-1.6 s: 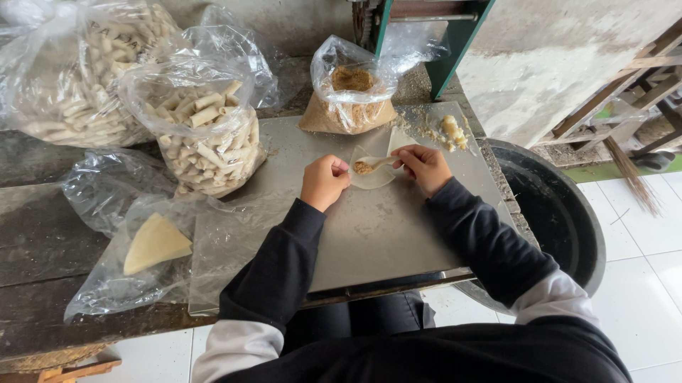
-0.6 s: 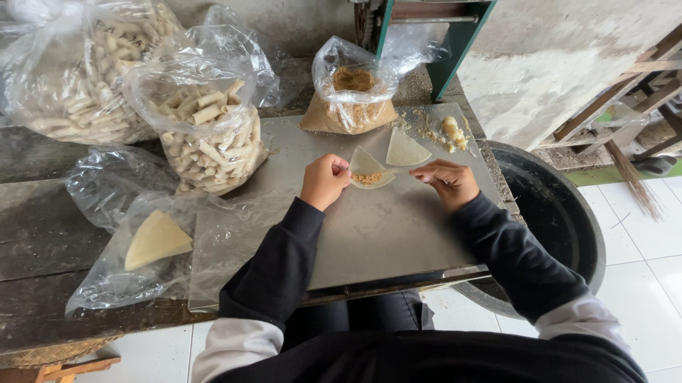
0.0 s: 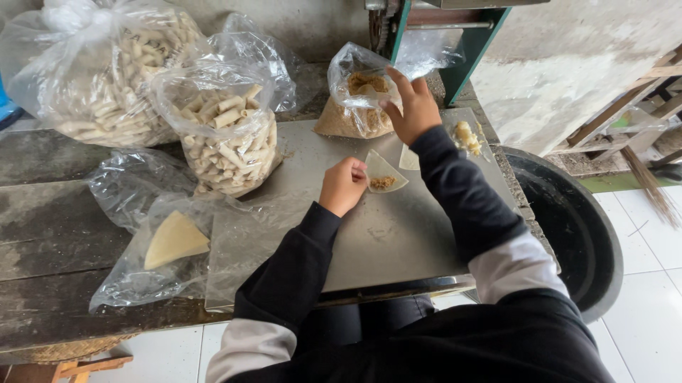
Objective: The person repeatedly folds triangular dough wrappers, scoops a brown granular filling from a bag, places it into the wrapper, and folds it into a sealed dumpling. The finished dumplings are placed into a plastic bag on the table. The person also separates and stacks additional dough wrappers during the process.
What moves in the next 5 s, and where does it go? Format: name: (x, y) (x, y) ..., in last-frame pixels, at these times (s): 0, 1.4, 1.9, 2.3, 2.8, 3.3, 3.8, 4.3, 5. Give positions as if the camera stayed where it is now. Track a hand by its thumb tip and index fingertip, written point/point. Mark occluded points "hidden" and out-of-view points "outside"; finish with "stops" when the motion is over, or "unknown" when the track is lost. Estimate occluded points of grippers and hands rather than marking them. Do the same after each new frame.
triangular dough wrapper with filling: (384, 174) (376, 169) stops
left hand: (363, 177)/(363, 168) (374, 180)/(372, 179) (375, 180)/(369, 178) (375, 193)/(371, 183) (376, 183)/(369, 181) (371, 172)/(367, 172) (373, 180)/(368, 181) (371, 170)/(366, 172) (369, 163)/(365, 164)
right hand: (387, 102)/(393, 75) (387, 181)/(389, 169) (388, 184)/(380, 176) (390, 186)/(378, 180) (380, 181)/(376, 175) (376, 176)/(376, 171) (381, 180)/(383, 174) (376, 171)/(383, 165) (379, 166)/(381, 162)

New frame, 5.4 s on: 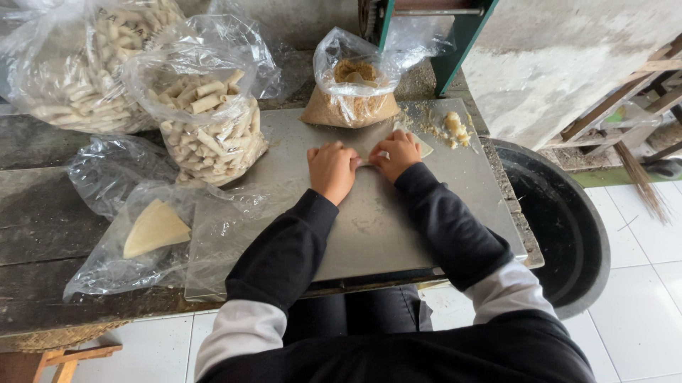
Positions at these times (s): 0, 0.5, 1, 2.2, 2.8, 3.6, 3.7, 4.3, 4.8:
small plastic spoon: (357, 79) (357, 79) (357, 79) (357, 79) (357, 79) (361, 74) (357, 74) (374, 65) (385, 140)
triangular dough wrapper with filling: (363, 161) (363, 156) (358, 157) (200, 67) hidden hidden hidden hidden hidden
triangular dough wrapper: (419, 146) (419, 146) (419, 146) (398, 132) (373, 146) (369, 164) stops
left hand: (359, 158)/(356, 160) (359, 158)/(357, 157) (349, 155)/(348, 146) (206, 86)/(194, 82) (363, 149)/(358, 151) (356, 167)/(350, 164) stops
right hand: (370, 161)/(372, 155) (366, 156)/(368, 151) (378, 160)/(363, 151) (399, 134)/(402, 132) (380, 140)/(381, 140) (368, 77)/(373, 70) (363, 65)/(366, 61) (402, 52)/(394, 54) (418, 128)/(409, 130)

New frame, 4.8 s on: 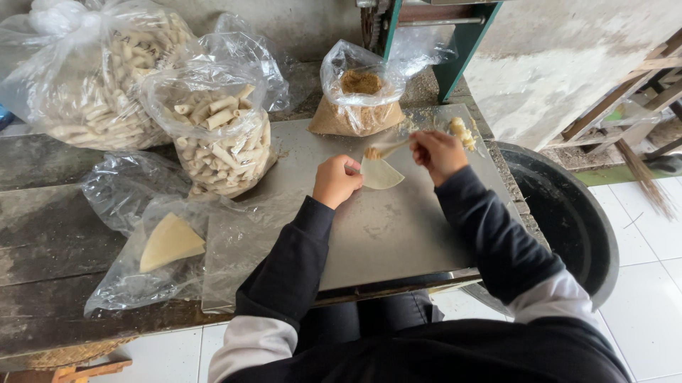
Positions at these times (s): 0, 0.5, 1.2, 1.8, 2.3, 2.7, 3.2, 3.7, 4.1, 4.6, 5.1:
small plastic spoon: (390, 147) (391, 169) (401, 175) (361, 88) stops
right hand: (421, 134)/(413, 136) (411, 169)/(406, 165) (433, 178)/(421, 172) (387, 102)/(392, 81) (396, 179)/(407, 174) (389, 172)/(395, 166) (381, 180)/(376, 175) (379, 180)/(376, 175) (376, 182)/(377, 174) (375, 176)/(377, 169) (373, 169)/(380, 166)

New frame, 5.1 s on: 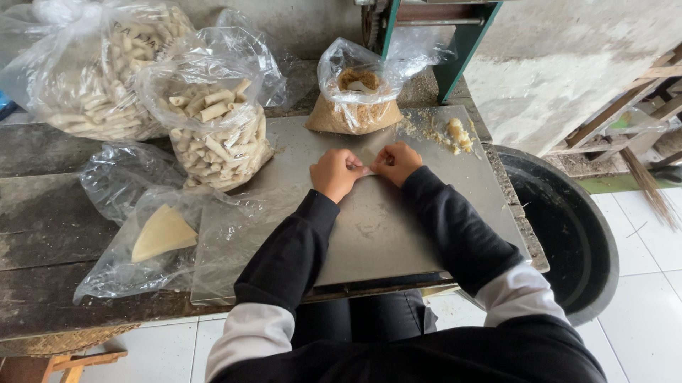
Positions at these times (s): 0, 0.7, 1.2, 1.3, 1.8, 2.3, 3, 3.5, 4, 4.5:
triangular dough wrapper: (368, 168) (366, 166) (368, 167) (371, 175) (364, 164) (366, 159) (252, 82) hidden hidden hidden
clear plastic bag of wrappers: (156, 244) (156, 244) (156, 244) (156, 244) (156, 244) (156, 244) (156, 244) (156, 244) (177, 243) (175, 253)
stack of triangular dough wrappers: (163, 233) (163, 233) (163, 233) (163, 233) (163, 233) (163, 233) (163, 233) (163, 233) (163, 233) (179, 225)
left hand: (367, 169)/(358, 168) (361, 160)/(358, 161) (364, 166)/(361, 166) (366, 175)/(360, 176) (356, 168)/(360, 162) (354, 169)/(362, 158) (243, 90)/(238, 91) (296, 245)/(292, 242) (272, 244)/(268, 243) (284, 286)/(279, 279)
right hand: (372, 169)/(379, 166) (371, 163)/(375, 157) (373, 168)/(376, 162) (377, 172)/(381, 167) (384, 172)/(369, 161) (394, 166)/(369, 153) (404, 151)/(377, 120) (370, 178)/(349, 172) (321, 244)/(294, 241) (208, 234)/(193, 221)

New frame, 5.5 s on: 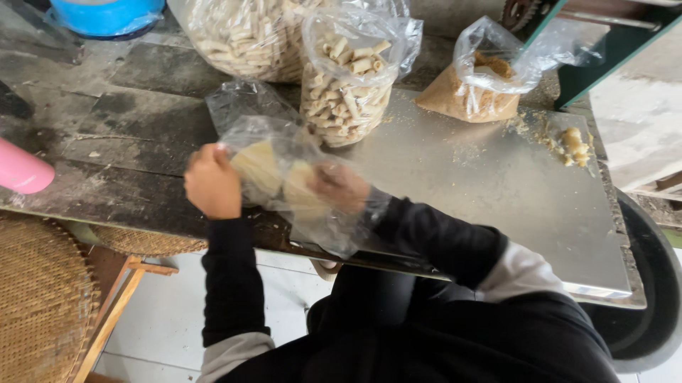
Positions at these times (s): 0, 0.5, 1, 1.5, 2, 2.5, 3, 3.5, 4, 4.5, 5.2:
clear plastic bag of wrappers: (286, 183) (250, 175) stops
stack of triangular dough wrappers: (304, 189) (473, 151) (470, 142) (459, 160) (464, 164) (465, 167) (473, 163) (468, 163) stops
triangular dough wrapper: hidden hidden hidden (513, 134) (532, 135) (528, 139) (566, 121) stops
triangular dough wrapper: hidden hidden hidden hidden hidden hidden hidden hidden (535, 138) (507, 153) (508, 153)
left hand: (219, 150)/(217, 151) (391, 152)/(402, 149) (431, 137)/(444, 142) (430, 157)/(443, 161) (431, 163)/(444, 166) (432, 163)/(446, 166) (446, 176)/(458, 168) (447, 180)/(452, 168) stops
right hand: (308, 187)/(311, 183) (470, 163)/(465, 145) (472, 150)/(469, 133) (508, 143)/(505, 137) (504, 170)/(492, 156) (489, 173)/(485, 161) (458, 181)/(458, 174) (454, 187)/(454, 177) (528, 149)/(521, 142) (503, 183)/(484, 165) (495, 182)/(480, 164)

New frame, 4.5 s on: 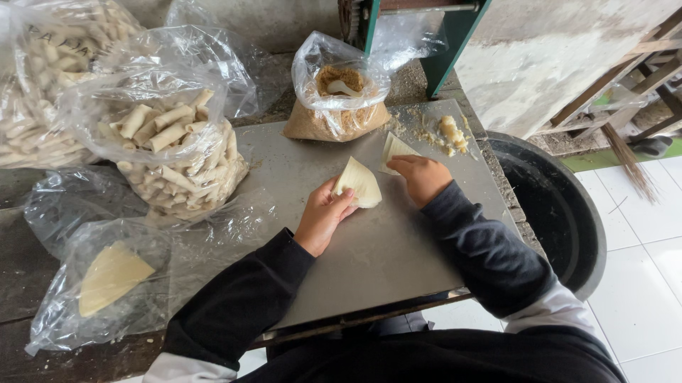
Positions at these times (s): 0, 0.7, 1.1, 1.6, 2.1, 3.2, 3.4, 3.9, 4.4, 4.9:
triangular dough wrapper: hidden hidden hidden (416, 144) (399, 159) (410, 161) stops
triangular dough wrapper: hidden hidden hidden hidden hidden hidden hidden hidden (368, 175) (405, 149)
left hand: (351, 191)/(357, 175) (353, 191)/(359, 176) (356, 193)/(359, 178) (352, 191)/(359, 180) (352, 191)/(358, 181) (363, 201)/(364, 177) (360, 203)/(365, 177) (358, 200)/(364, 177) (354, 199)/(363, 182) (350, 189)/(355, 181)
right hand: (413, 176)/(390, 163) (405, 178)/(386, 164) (363, 207)/(365, 191) (427, 138)/(420, 131) (415, 169)/(402, 165) (370, 200)/(368, 191) (367, 207)/(366, 191) (369, 199)/(368, 191) (375, 181)/(373, 177) (416, 146)/(413, 142)

